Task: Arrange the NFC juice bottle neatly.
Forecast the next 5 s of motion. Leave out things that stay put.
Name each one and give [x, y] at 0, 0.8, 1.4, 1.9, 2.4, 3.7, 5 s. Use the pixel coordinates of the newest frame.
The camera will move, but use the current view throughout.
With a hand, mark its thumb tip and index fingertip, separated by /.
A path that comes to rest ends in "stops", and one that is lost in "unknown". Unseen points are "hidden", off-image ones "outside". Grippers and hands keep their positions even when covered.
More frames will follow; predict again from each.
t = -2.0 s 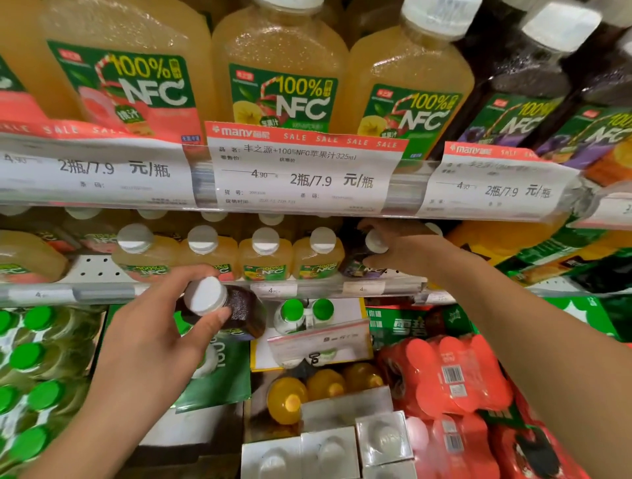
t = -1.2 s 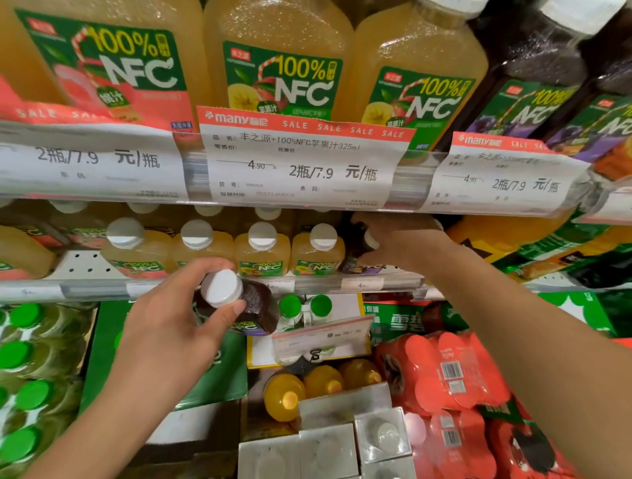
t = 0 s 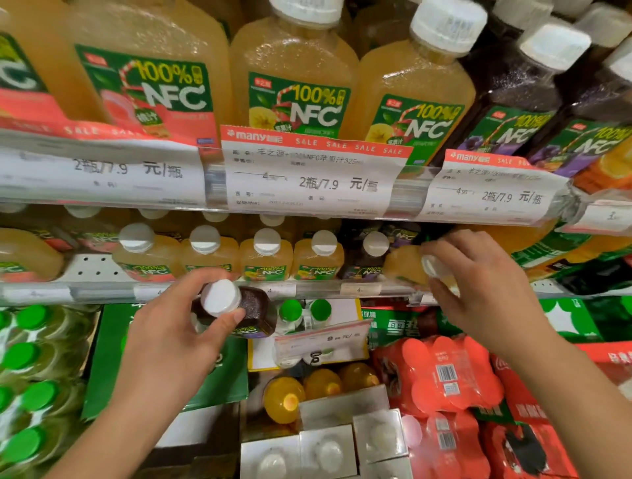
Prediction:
small dark purple NFC juice bottle: [239, 309] outside outside outside outside [234, 295] [439, 270]
small peach NFC juice bottle: [416, 266] [58, 279] [58, 258] [72, 254] stops
left hand: [245, 314]/[235, 284] [16, 391]/outside outside outside outside [177, 249]/[181, 241] [314, 257]/[308, 226]
right hand: [436, 283]/[428, 252] [82, 279]/[60, 243] [59, 245]/[62, 241] [114, 247]/[131, 230] [135, 242]/[132, 221] [215, 324]/[233, 275] [414, 287]/[438, 257]

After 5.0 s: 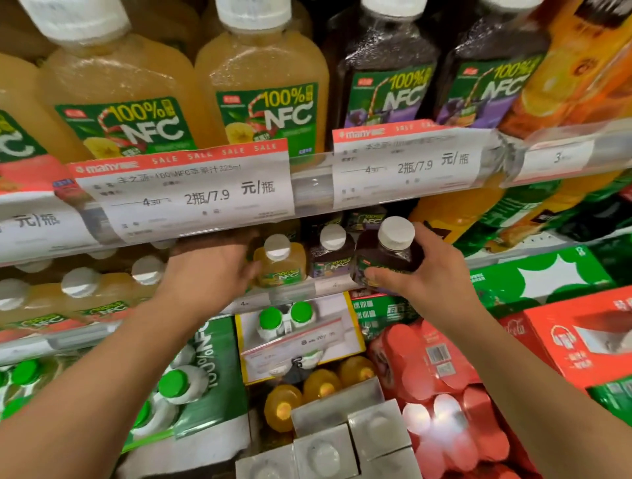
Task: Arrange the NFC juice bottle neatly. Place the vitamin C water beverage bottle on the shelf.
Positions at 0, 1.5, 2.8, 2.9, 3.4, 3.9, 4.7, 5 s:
small dark purple NFC juice bottle: [386, 254] [378, 245] [413, 246] [413, 246] [413, 246] hidden hidden hidden
left hand: [261, 265]/[253, 234] [336, 243]/[332, 219] outside/[390, 381] outside/[378, 431] unknown
right hand: [367, 276]/[386, 239] [378, 233]/[385, 221] [574, 440]/[519, 369] outside/[576, 411] unknown

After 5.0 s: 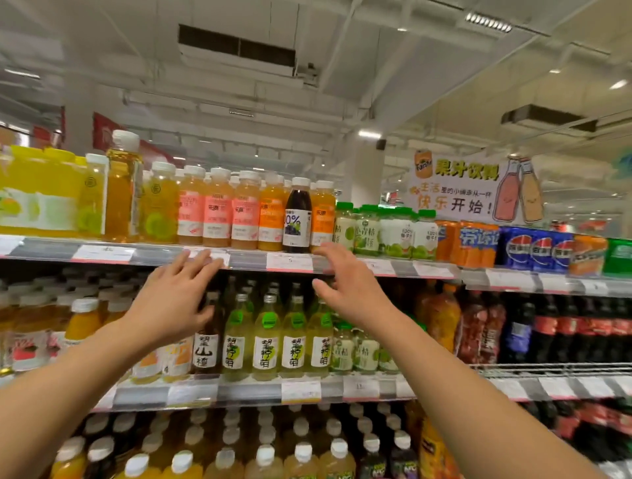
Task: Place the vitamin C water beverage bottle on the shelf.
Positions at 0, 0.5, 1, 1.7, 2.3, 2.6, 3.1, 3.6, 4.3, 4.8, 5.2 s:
dark 100% juice bottle with white label: [297, 215] [297, 215] [294, 218] [292, 240] [227, 440] [184, 465] outside outside outside outside [13, 471]
left hand: [217, 306]/[219, 254] [197, 301]/[217, 254] [193, 304]/[212, 257] [201, 309]/[216, 258] [89, 467]/[104, 439] outside/[74, 436] [83, 462]/[79, 444] outside/[14, 457] outside outside outside
right hand: [313, 283]/[314, 249] [277, 190]/[298, 150] [277, 199]/[289, 177] [279, 245]/[296, 225] [218, 439]/[238, 417] [175, 452]/[202, 432] [126, 465]/[170, 451] outside/[82, 460] [57, 470]/[69, 440] [48, 476]/[75, 432] outside

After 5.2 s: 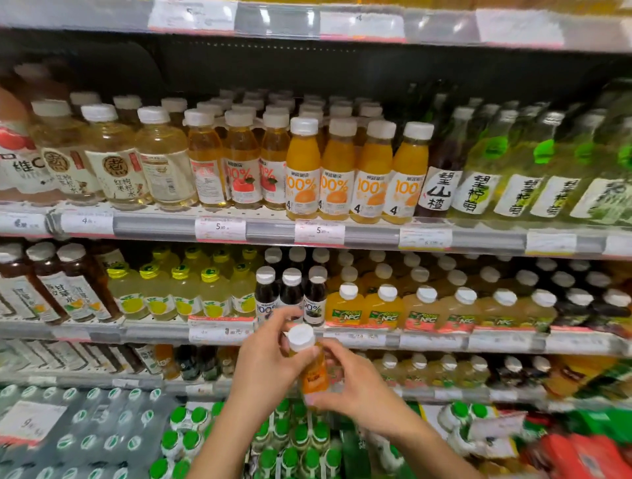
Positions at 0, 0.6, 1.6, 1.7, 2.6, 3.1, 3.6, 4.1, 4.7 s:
dark 100% juice bottle with white label: [290, 293] [298, 306] [293, 298] stops
orange juice bottle with orange label: [310, 362] [443, 385] [429, 379] [421, 379] [471, 324] [599, 212] outside outside outside
left hand: [317, 353]/[306, 316] [327, 286]/[319, 275] [278, 285]/[271, 264] [274, 284]/[272, 263] [368, 300]/[396, 263] [478, 196]/[521, 141] [521, 94]/[545, 45] [530, 95]/[545, 50] [526, 100]/[542, 53]
right hand: [301, 398]/[309, 344] [436, 396]/[447, 372] [424, 392]/[433, 366] [415, 392]/[424, 366] [468, 337]/[481, 310] [616, 219]/[618, 178] outside outside outside

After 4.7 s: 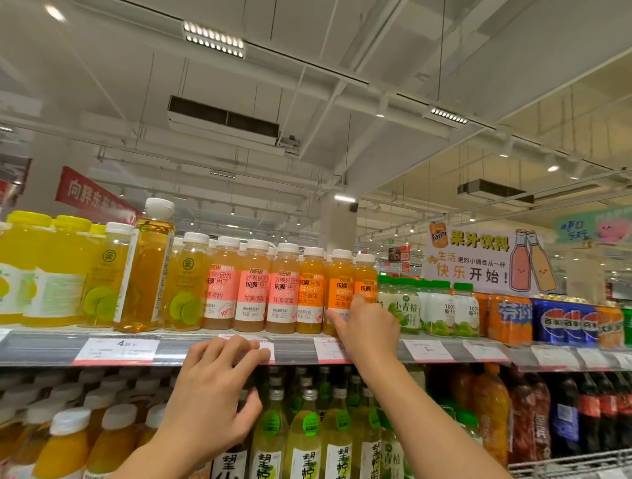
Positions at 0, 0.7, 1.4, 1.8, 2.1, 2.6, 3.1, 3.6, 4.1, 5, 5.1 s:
left hand: [255, 400]/[264, 364] [255, 409]/[265, 365] [257, 404]/[267, 363] [262, 398]/[263, 358] [275, 404]/[265, 357] [264, 403]/[262, 360] outside outside outside outside outside
right hand: [327, 305]/[353, 311] [305, 247]/[315, 235] [325, 243]/[326, 248] [333, 254]/[338, 249] [335, 254]/[337, 249] [338, 354]/[336, 337] outside outside outside outside outside

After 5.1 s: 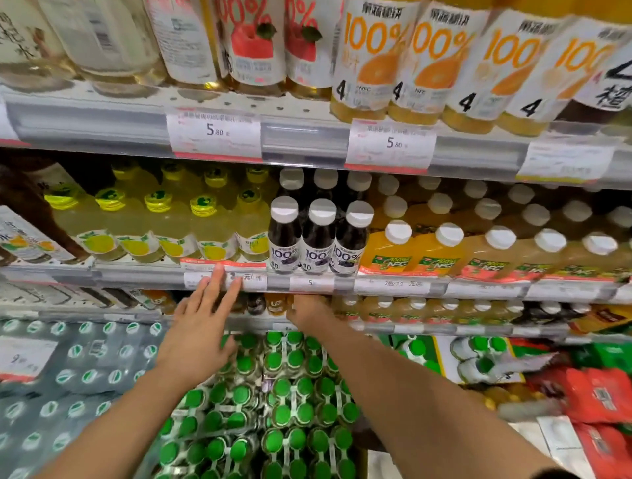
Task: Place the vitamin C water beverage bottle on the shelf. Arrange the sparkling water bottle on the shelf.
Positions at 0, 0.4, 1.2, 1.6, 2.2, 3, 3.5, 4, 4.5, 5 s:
small orange sparkling water bottle: [295, 307] [293, 305] [292, 328] [263, 341] [202, 318] [199, 301] [202, 301] [202, 301] hidden hidden
small dark sparkling water bottle: hidden [212, 304] [212, 304] [206, 303] [127, 335] [98, 394] [140, 367] [221, 357] [299, 309] [296, 304]
left hand: [236, 338]/[234, 277] [225, 367]/[222, 319] [197, 328]/[192, 296] [211, 290]/[208, 296] [127, 335]/[127, 317] [94, 394]/[101, 372] [135, 360]/[140, 359] [220, 351]/[211, 356] [194, 337]/[195, 294] [189, 335]/[187, 282]
right hand: [288, 310]/[297, 295] [283, 305]/[294, 302] [290, 327]/[296, 321] [264, 337]/[271, 327] [197, 321]/[205, 308] [195, 292]/[209, 296] [187, 351]/[188, 334] [207, 379]/[227, 354] [283, 324]/[303, 310] [287, 310]/[305, 311]

